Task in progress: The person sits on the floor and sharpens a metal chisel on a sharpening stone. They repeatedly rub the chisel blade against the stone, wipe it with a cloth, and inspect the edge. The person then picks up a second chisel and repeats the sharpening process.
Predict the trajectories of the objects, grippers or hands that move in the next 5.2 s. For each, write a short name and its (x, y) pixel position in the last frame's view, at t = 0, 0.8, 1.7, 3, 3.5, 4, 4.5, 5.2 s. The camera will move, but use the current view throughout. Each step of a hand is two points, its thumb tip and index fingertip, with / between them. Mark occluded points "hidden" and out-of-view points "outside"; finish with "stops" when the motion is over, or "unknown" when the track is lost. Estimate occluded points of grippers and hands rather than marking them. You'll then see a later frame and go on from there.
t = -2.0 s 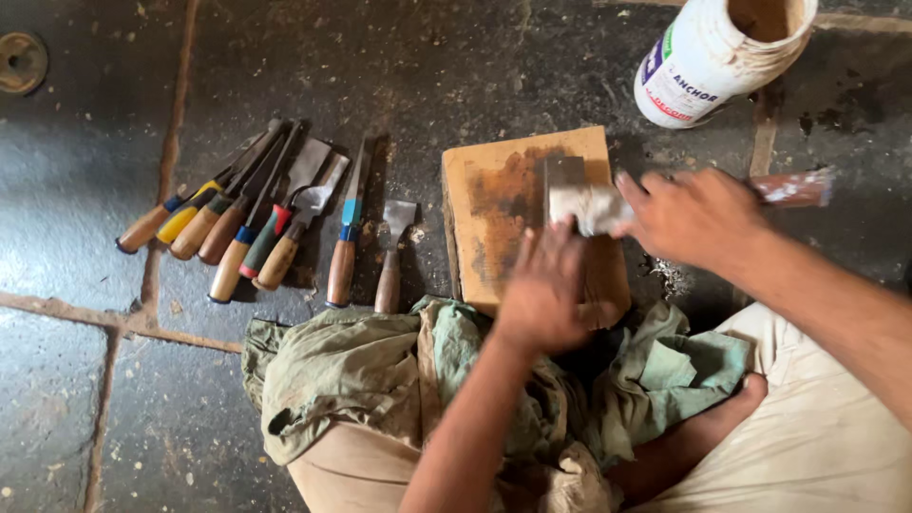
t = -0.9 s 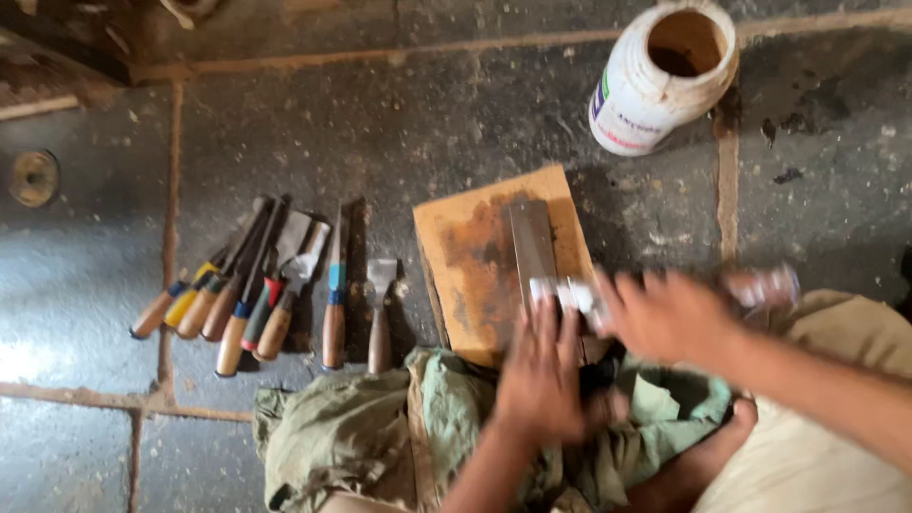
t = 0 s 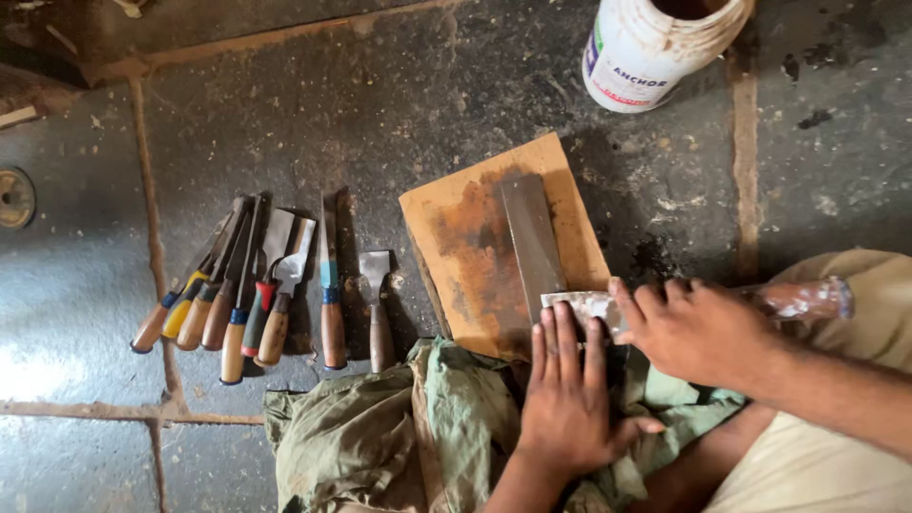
wide chisel with brown handle and blue collar: (691, 305) (660, 186) (680, 264) (693, 285) (659, 247) (650, 235) (643, 268) (600, 213)
left hand: (655, 403)/(583, 306) (608, 253)/(552, 177) (625, 353)/(577, 266) (659, 400)/(598, 297) (600, 375)/(582, 323) (610, 313)/(555, 248) (620, 339)/(549, 254) (584, 258)/(505, 189)
right hand: (623, 334)/(615, 268) (582, 224)/(601, 174) (619, 280)/(616, 234) (632, 312)/(627, 254) (618, 256)/(608, 229) (629, 238)/(605, 209) (621, 285)/(620, 238) (572, 234)/(580, 192)

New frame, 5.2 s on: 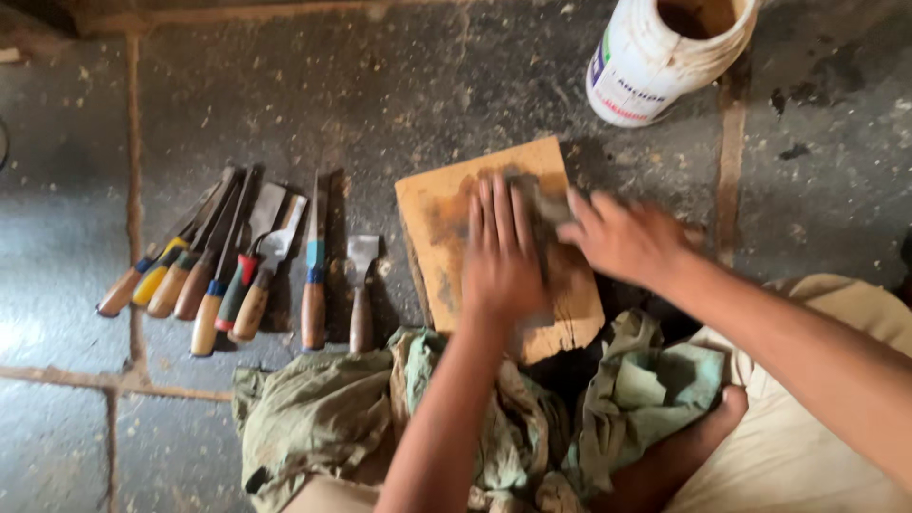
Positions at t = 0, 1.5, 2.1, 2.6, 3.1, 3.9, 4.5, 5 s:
wide chisel with brown handle and blue collar: (596, 221) (859, 193) outside outside outside outside outside outside
large pale green cloth: (399, 413) (399, 413) (399, 413) (399, 413) (399, 413) (399, 413) (408, 406) (443, 418)
left hand: (578, 262)/(509, 189) (584, 447)/(573, 391) (538, 358)/(529, 337) (537, 363)/(521, 334) (538, 358)/(527, 336) (541, 357)/(535, 342) (524, 423)/(488, 367) (452, 503)/(430, 455)
right hand: (567, 240)/(577, 201) (853, 213)/(869, 218) outside outside outside outside outside outside

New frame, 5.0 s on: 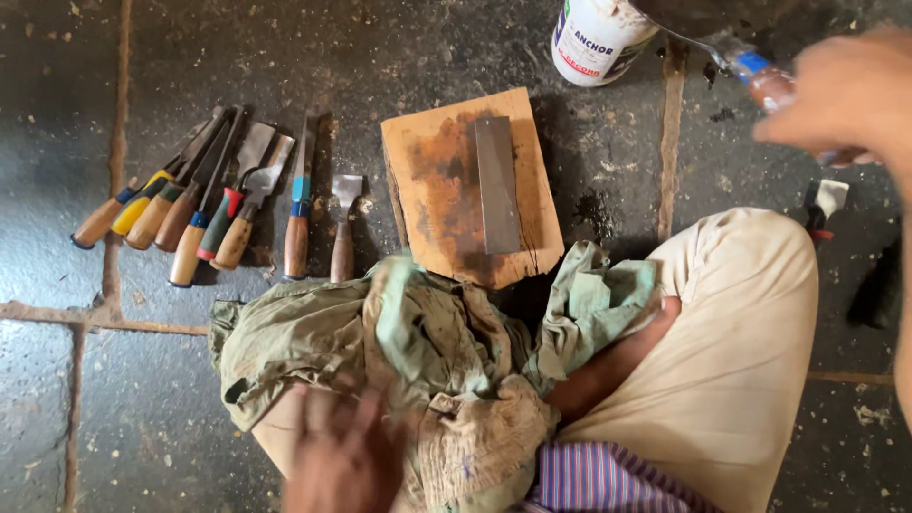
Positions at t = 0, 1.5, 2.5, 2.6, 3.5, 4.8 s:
wide chisel with brown handle and blue collar: (734, 54) (512, 429) (582, 440) (541, 416) (598, 412) (534, 421)
large pale green cloth: (406, 356) (413, 340) (426, 326) (408, 323) (378, 345) (386, 338)
left hand: (415, 419)/(393, 389) (416, 316)/(442, 311) (535, 398)/(509, 328) (524, 356)/(490, 298) (403, 363)/(382, 348) (459, 347)/(432, 342)
right hand: (766, 140)/(824, 124) (587, 470)/(579, 427) (617, 469)/(608, 416) (622, 483)/(612, 429) (680, 493)/(670, 422) (614, 454)/(590, 413)

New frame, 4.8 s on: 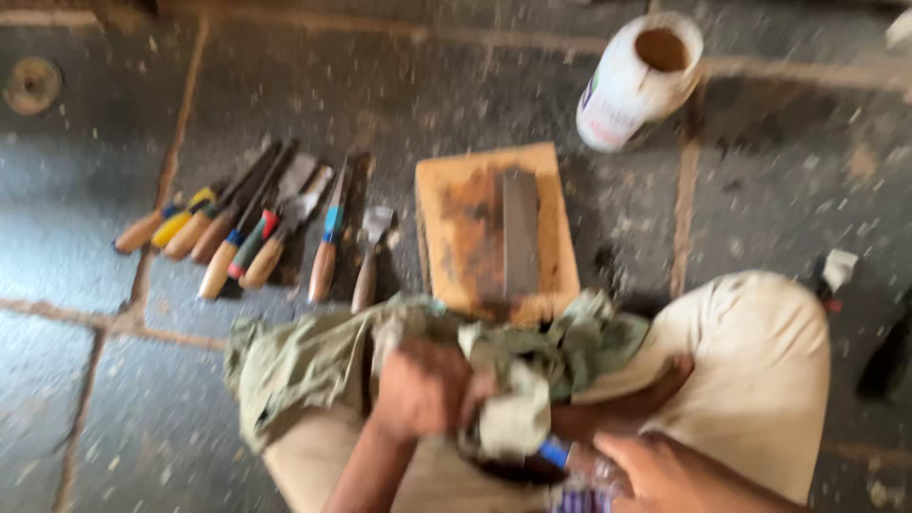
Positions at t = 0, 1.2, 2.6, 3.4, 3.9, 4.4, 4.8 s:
wide chisel with brown handle and blue collar: (549, 449) (507, 453) (460, 396) (460, 395) (483, 411) (498, 390) (504, 403)
large pale green cloth: (406, 356) (407, 354) (400, 331) (418, 331) (403, 337) (414, 332) (414, 333)
left hand: (480, 367)/(454, 361) (453, 319)/(429, 330) (322, 274)/(370, 297) (358, 311)/(388, 289) (369, 310)/(390, 318) (343, 292)/(392, 283) (393, 292)/(411, 296)
right hand: (626, 490)/(603, 448) (546, 500)/(543, 450) (504, 451)/(508, 403) (504, 454)/(505, 408) (539, 481)/(534, 427) (547, 441)/(550, 386) (556, 471)/(551, 416)

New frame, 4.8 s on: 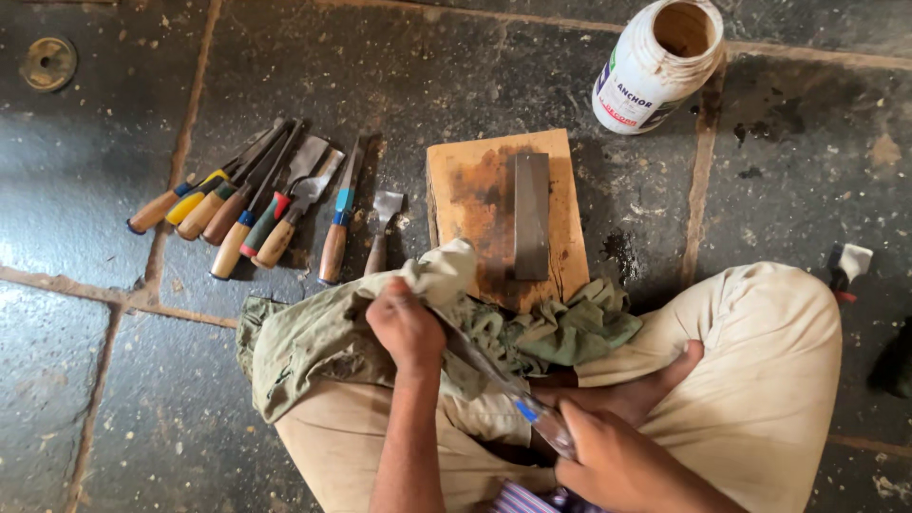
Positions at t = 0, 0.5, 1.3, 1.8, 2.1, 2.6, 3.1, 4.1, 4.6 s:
wide chisel with brown handle and blue collar: (510, 392) (611, 363) (412, 331) (411, 324) (443, 319) (601, 347) (596, 351) (595, 361) (587, 361)
large pale green cloth: (420, 321) (411, 360) (392, 367) (391, 360) (382, 384) (389, 369) stops
left hand: (398, 279)/(417, 284) (462, 398)/(467, 396) (257, 360)/(234, 362) (388, 363)/(338, 324) (424, 452)/(389, 406) (566, 282)/(556, 227) (632, 285)/(581, 266) (535, 256)/(548, 279) (609, 283)/(616, 262)
right hand: (562, 461)/(558, 406) (634, 444)/(626, 426) (444, 401)/(451, 369) (443, 401)/(448, 374) (465, 401)/(465, 384) (588, 434)/(588, 417) (571, 416)/(581, 403) (577, 428)/(579, 413) (573, 425)/(576, 409)

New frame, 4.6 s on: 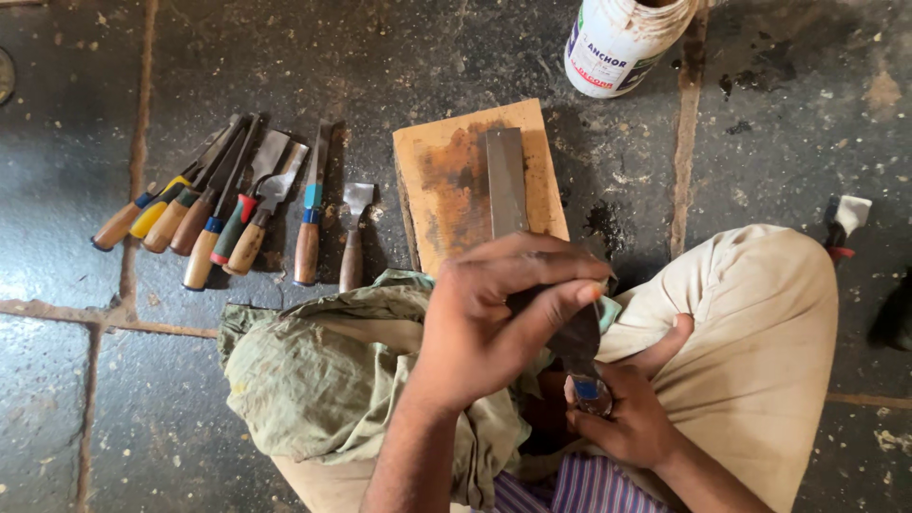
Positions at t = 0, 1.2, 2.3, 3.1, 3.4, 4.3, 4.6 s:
wide chisel with brown handle and blue collar: (581, 359) (586, 350) (576, 360) (571, 373) stops
left hand: (594, 291)/(602, 267) (495, 301)/(540, 338) (456, 346)/(492, 373) (438, 323)/(491, 364) (431, 303)/(490, 311) (431, 295)/(480, 310) (442, 301)/(467, 331)
right hand: (573, 415)/(575, 399) (596, 362)/(614, 345) (601, 364)/(616, 349) (603, 366)/(611, 354) (599, 364)/(610, 356) (592, 371)/(607, 356) (593, 373)/(605, 358)

